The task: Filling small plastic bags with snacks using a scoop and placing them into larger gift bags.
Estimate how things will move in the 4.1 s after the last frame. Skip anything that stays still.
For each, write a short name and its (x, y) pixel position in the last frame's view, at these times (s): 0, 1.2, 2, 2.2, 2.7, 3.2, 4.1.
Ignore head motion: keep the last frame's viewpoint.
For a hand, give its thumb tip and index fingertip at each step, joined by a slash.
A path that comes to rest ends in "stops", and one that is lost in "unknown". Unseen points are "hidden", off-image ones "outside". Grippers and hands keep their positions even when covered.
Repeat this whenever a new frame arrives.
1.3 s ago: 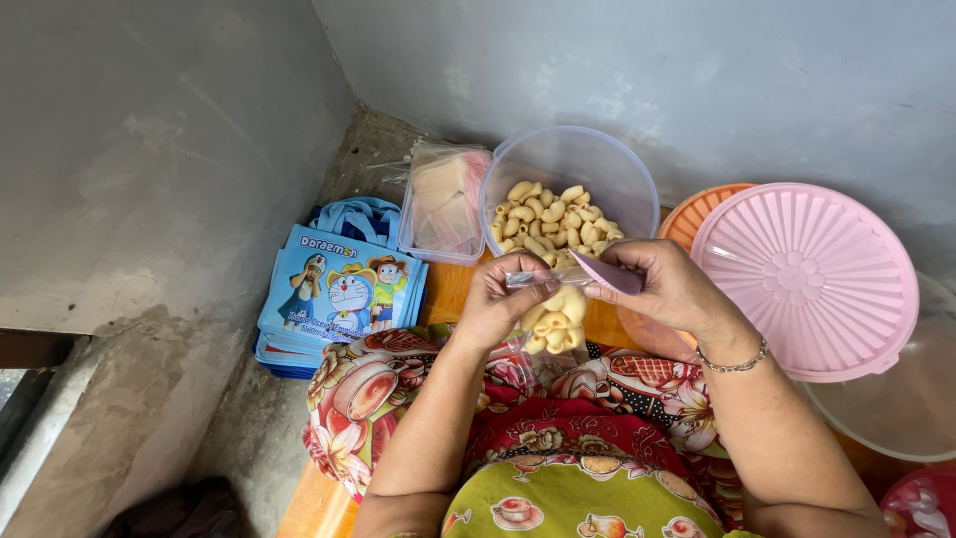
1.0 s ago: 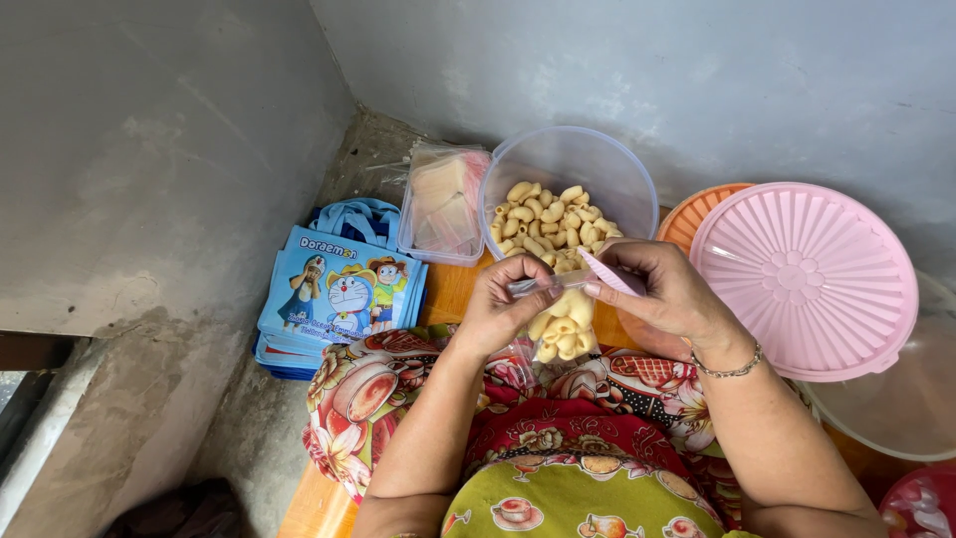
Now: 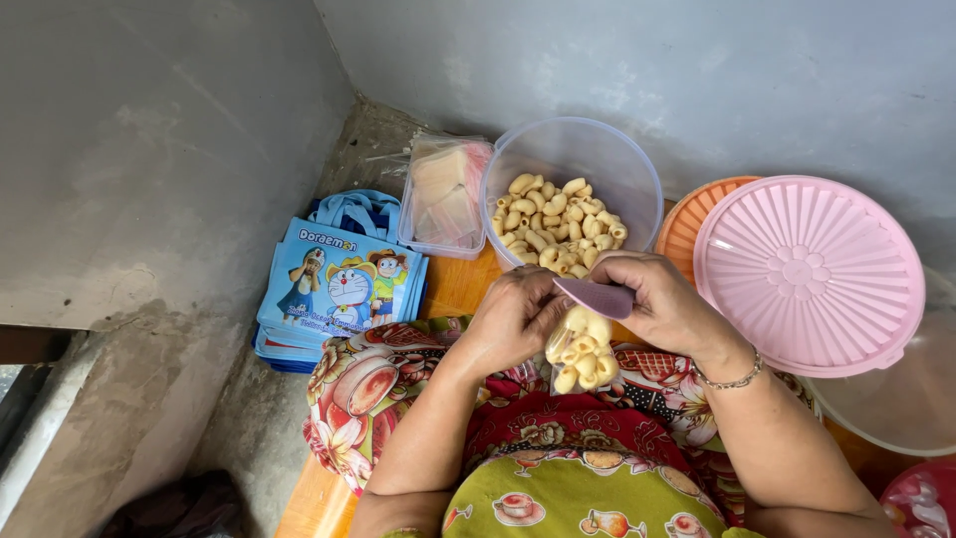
small clear plastic bag of macaroni snacks: (581, 348) (570, 345) (532, 327) (496, 318) (442, 323) (384, 328) (429, 331)
lilac plastic scoop: (600, 297) (609, 299) (683, 308) (696, 315) (621, 324) (521, 266) (571, 288)
round pink ribbed lid: (807, 273) (807, 273) (825, 289) (816, 280) (688, 243) (580, 191) (581, 205)
left hand: (569, 301)/(563, 306) (558, 310)/(553, 306) (502, 280)/(498, 288) (459, 274)/(456, 285) (396, 290)/(398, 299) (328, 312)/(331, 319) (382, 299)/(381, 309)
right hand: (588, 302)/(589, 301) (583, 302)/(597, 311) (671, 323)/(697, 281) (711, 347)/(722, 311) (634, 333)/(645, 309) (544, 276)/(547, 260) (598, 298)/(592, 275)

